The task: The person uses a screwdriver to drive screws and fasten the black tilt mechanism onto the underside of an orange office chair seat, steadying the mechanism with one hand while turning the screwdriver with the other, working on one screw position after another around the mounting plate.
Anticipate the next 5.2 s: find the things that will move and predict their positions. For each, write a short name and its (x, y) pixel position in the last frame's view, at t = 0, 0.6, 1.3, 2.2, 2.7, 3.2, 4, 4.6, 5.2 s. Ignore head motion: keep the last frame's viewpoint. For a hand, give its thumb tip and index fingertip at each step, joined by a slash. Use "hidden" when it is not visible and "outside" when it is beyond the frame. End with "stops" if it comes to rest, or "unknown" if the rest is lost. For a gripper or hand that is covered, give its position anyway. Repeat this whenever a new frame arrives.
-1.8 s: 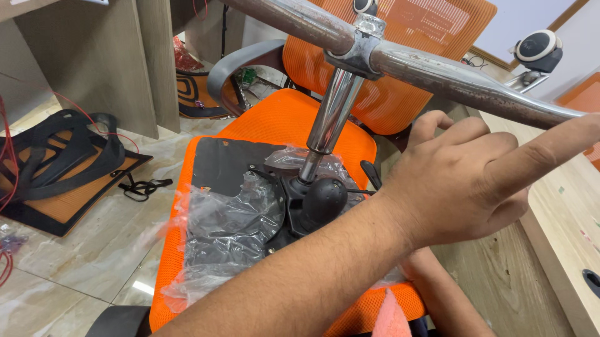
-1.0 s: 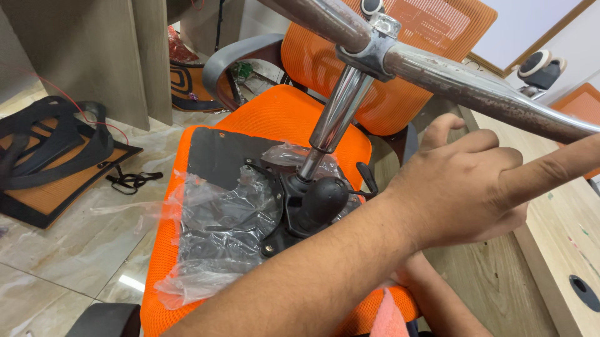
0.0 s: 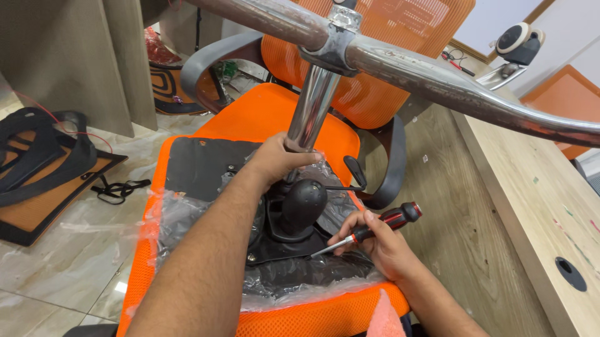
red and black screwdriver: (375, 227) (374, 230) (379, 222) (394, 224) (397, 232) (390, 225) (386, 223) (391, 234) (387, 228)
left hand: (319, 160)/(308, 151) (309, 154)/(295, 153) (314, 162)/(301, 148) (340, 258)/(334, 253) (331, 261)/(335, 247) (326, 262)/(331, 247) (330, 257)/(333, 244) (324, 260)/(331, 247) (321, 261)/(328, 247)
right hand: (369, 210)/(344, 234) (364, 218)/(342, 238) (371, 211)/(351, 228) (383, 213)/(370, 222) (374, 226)/(364, 224) (365, 236)/(364, 224) (379, 231)/(374, 206) (376, 228)/(379, 215) (372, 225)/(375, 212)

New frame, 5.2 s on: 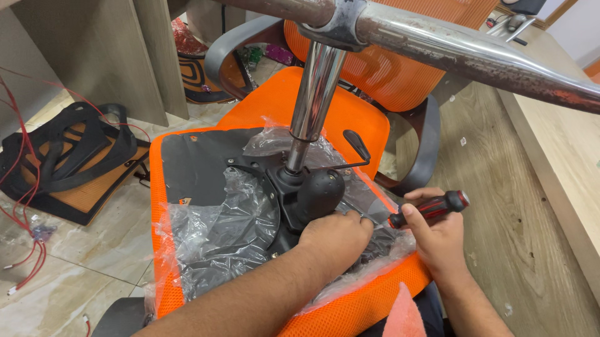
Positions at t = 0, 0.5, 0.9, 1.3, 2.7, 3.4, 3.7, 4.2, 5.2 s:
right hand: (404, 208)/(409, 194) (408, 210)/(411, 190) (404, 210)/(408, 199) (407, 225)/(404, 209) (410, 209)/(410, 208) (402, 209)/(406, 193) (402, 217)/(407, 193) (404, 216)/(409, 195) (413, 205)/(416, 191)

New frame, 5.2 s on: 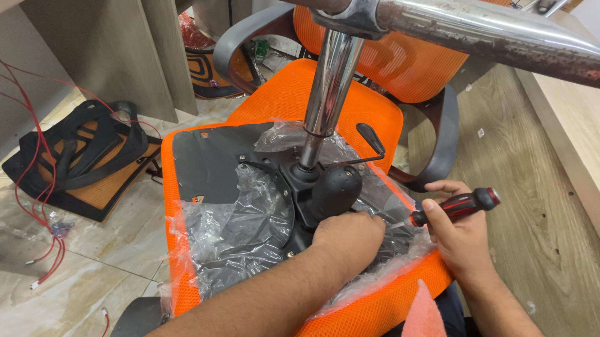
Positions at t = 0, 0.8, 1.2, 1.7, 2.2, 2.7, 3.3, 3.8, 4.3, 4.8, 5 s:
red and black screwdriver: (446, 210) (441, 202) (437, 199) (437, 200) (435, 198) (433, 196) (430, 194) (434, 201) (440, 202) (441, 210) (444, 212)
right hand: (427, 202)/(430, 188) (434, 209)/(433, 185) (432, 207)/(433, 184) (430, 209)/(435, 184) (432, 208)/(435, 184) (434, 200)/(430, 183) (430, 199)/(431, 184) (436, 198)/(431, 185) (438, 205)/(435, 186) (438, 215)/(438, 191) (437, 204)/(434, 188)

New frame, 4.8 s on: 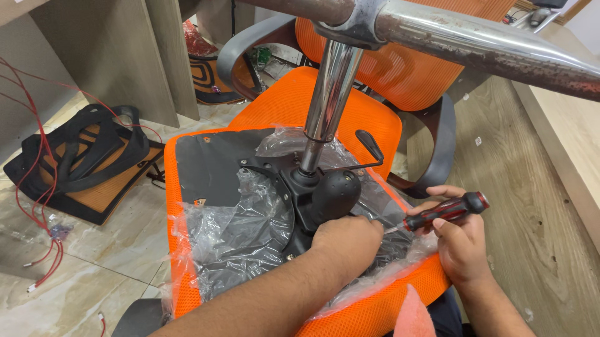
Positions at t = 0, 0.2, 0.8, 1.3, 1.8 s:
red and black screwdriver: (438, 213) (440, 215) (435, 209) (431, 203) (429, 203)
right hand: (434, 218)/(435, 195) (434, 207)/(430, 192) (434, 217)/(436, 190) (436, 205)/(433, 185) (429, 195)/(424, 190)

